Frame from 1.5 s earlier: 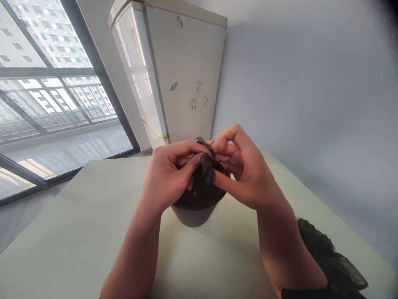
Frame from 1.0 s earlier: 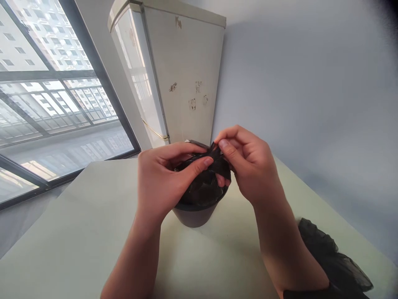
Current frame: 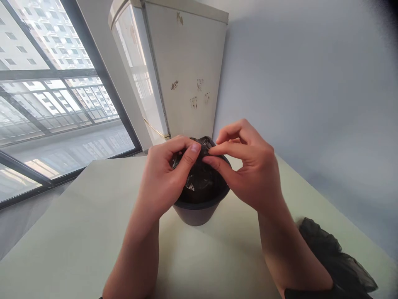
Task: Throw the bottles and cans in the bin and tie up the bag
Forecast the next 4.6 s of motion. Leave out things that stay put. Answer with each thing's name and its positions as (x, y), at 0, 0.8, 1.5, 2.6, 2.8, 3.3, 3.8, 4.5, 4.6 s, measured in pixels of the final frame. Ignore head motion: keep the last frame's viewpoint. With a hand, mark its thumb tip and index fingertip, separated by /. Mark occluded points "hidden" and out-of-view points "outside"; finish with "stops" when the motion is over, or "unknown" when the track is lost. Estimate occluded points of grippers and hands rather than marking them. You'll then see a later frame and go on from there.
black trash bag filled with bottles: (200, 176) (199, 171) (197, 172) (197, 172) (195, 171) (195, 178) (191, 178) (196, 177) (197, 177)
left hand: (202, 142)/(199, 162) (177, 147)/(182, 149) (163, 149)/(167, 151) (168, 138)/(172, 141) (147, 126)/(155, 137) (144, 125)/(140, 126) (145, 128)/(135, 132) (141, 127)/(134, 135) (142, 126)/(136, 135)
right hand: (206, 157)/(207, 159) (226, 157)/(233, 166) (221, 156)/(239, 170) (216, 159)/(216, 166) (230, 138)/(229, 148) (265, 121)/(248, 128) (228, 162)/(223, 150) (299, 99)/(260, 140) (309, 99)/(267, 140)

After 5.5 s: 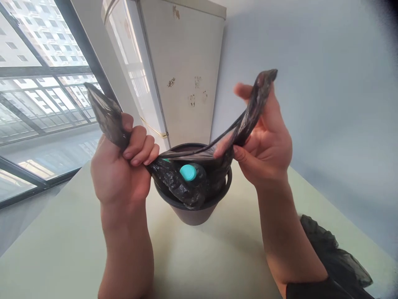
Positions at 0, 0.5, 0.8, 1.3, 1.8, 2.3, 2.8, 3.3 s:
black trash bag filled with bottles: (192, 179) (192, 183) (196, 185) (197, 189) (199, 189) (202, 185) (196, 186) (192, 175)
left hand: (133, 123)/(130, 133) (153, 124)/(148, 143) (175, 134)/(183, 143) (204, 157)/(215, 155) (211, 151)/(213, 144) (200, 148)/(208, 150) (195, 145)/(194, 164) (167, 143)/(173, 140)
right hand: (227, 147)/(254, 85) (274, 129)/(269, 122) (235, 135)/(209, 134) (195, 170)/(212, 140) (215, 132)/(216, 146) (210, 147)/(220, 141) (192, 168)/(200, 164) (214, 154)/(224, 167)

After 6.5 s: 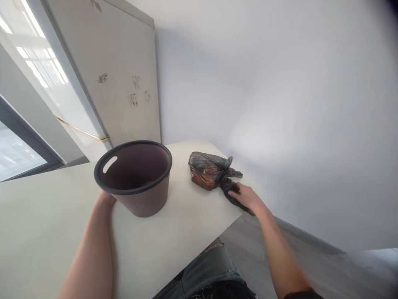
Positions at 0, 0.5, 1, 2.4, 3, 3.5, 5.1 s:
empty black bin liner: (233, 192) (194, 186) (148, 286) (134, 186) (131, 187) (134, 194) (186, 223)
mauve plastic waste bin: hidden hidden (146, 177) (153, 146) stops
right hand: (233, 192)/(233, 188) (196, 182)/(194, 182) (152, 261)/(153, 265) (147, 186)/(147, 185) (156, 179)/(153, 183) (154, 185)/(159, 187) unknown

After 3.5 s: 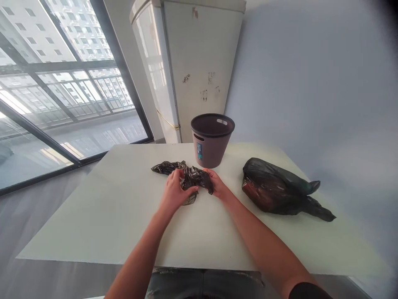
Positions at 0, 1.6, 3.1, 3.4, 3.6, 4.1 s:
empty black bin liner: (187, 176) (222, 228) outside (188, 279) (170, 235) (180, 202)
left hand: (191, 181)/(184, 177) outside unknown

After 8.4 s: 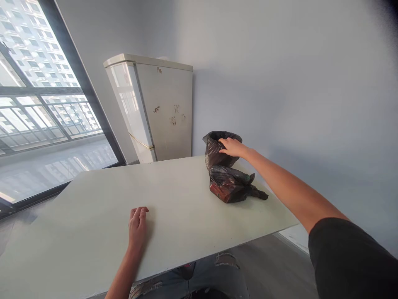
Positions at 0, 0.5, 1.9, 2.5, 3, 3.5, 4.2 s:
black trash bag filled with bottles: (230, 184) (230, 184) (177, 172) stops
left hand: (143, 210)/(148, 212) (146, 210)/(151, 214) (174, 185)/(161, 187) (176, 196)/(164, 191) stops
right hand: (220, 150)/(220, 142) (243, 186)/(242, 179) (196, 176)/(199, 182) (192, 181)/(201, 182) stops

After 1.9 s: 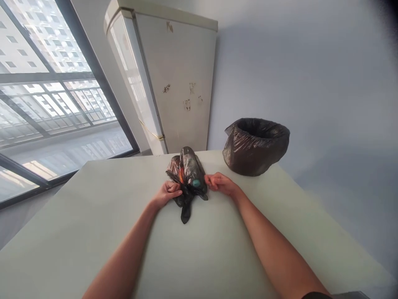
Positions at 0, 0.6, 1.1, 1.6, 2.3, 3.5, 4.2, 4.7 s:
left hand: (183, 191)/(166, 190) (184, 209)/(171, 197) stops
right hand: (214, 182)/(217, 189) (208, 188)/(219, 188) (207, 188)/(220, 189) (207, 188)/(219, 188) (207, 188)/(220, 189) (183, 197)/(194, 217) unknown

